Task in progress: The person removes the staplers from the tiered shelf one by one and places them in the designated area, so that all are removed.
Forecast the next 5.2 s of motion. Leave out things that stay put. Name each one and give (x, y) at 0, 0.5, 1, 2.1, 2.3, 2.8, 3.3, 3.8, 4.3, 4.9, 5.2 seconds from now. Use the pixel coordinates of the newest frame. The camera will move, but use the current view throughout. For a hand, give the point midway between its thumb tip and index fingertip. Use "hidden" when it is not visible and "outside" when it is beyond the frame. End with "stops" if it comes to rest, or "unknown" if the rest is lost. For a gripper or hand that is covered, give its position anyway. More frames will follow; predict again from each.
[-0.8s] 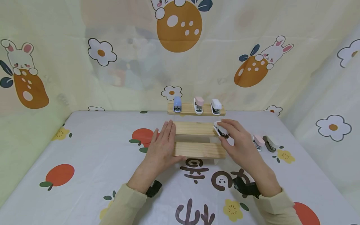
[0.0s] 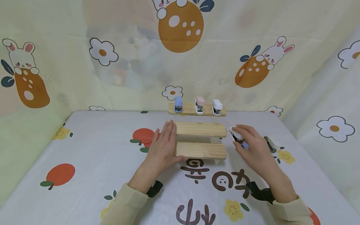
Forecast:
white mini stapler: (237, 137) (247, 140) (252, 145) (249, 155) (249, 157) (249, 160) stops
right hand: (238, 136) (245, 138) (250, 143) (248, 156) (249, 158) (250, 160) (251, 159) (250, 146) (242, 129) (229, 110) (223, 106)

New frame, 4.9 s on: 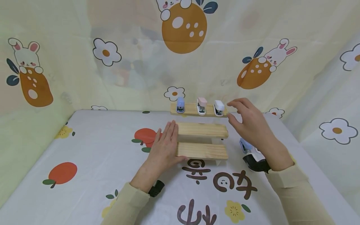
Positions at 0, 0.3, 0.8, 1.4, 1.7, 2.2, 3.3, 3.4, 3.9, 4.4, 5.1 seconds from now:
white mini stapler: (219, 108) (219, 108) (217, 108) (216, 109) (217, 109) (225, 111) (240, 121) (242, 122) (248, 131) (254, 137) (262, 143)
right hand: (232, 111) (225, 107) (217, 107) (218, 108) (219, 108) (224, 108) (238, 118) (239, 119) (243, 127) (249, 134) (259, 139)

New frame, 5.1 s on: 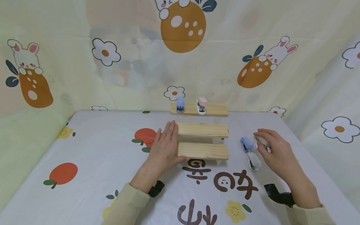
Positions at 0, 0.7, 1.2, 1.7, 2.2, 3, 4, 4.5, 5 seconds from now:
white mini stapler: (263, 142) (273, 149) (271, 157) (267, 160) stops
right hand: (259, 138) (269, 144) (265, 154) (264, 158) (266, 160) (265, 159) (266, 156) (261, 141) (247, 128)

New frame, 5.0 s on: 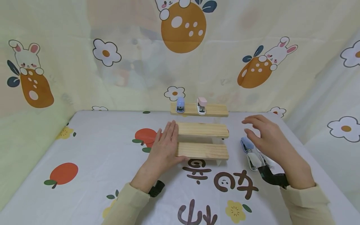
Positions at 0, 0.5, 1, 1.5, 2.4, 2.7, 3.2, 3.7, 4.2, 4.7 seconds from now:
pink mini stapler: (201, 106) (201, 106) (201, 106) (201, 106) (201, 107) (201, 106) (203, 106) (210, 107) (218, 113) (227, 118)
right hand: (248, 127) (235, 118) (220, 110) (205, 105) (203, 104) (204, 104) (205, 105) (211, 106) (220, 110) (228, 116)

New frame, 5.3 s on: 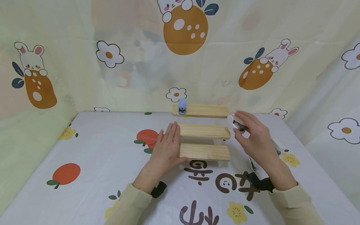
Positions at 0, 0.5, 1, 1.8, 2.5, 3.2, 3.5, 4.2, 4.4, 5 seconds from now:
pink mini stapler: (238, 125) (250, 132) (264, 136) (286, 143) (294, 150) (289, 156) (287, 160) (286, 158) stops
right hand: (239, 122) (250, 128) (262, 132) (283, 139) (289, 148) (287, 156) (285, 159) (286, 158) stops

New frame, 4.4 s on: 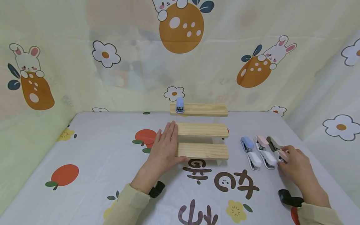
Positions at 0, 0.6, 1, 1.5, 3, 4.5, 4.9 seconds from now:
right hand: (284, 156) (285, 154) (281, 144) (268, 132) (217, 113) (183, 105) (186, 106)

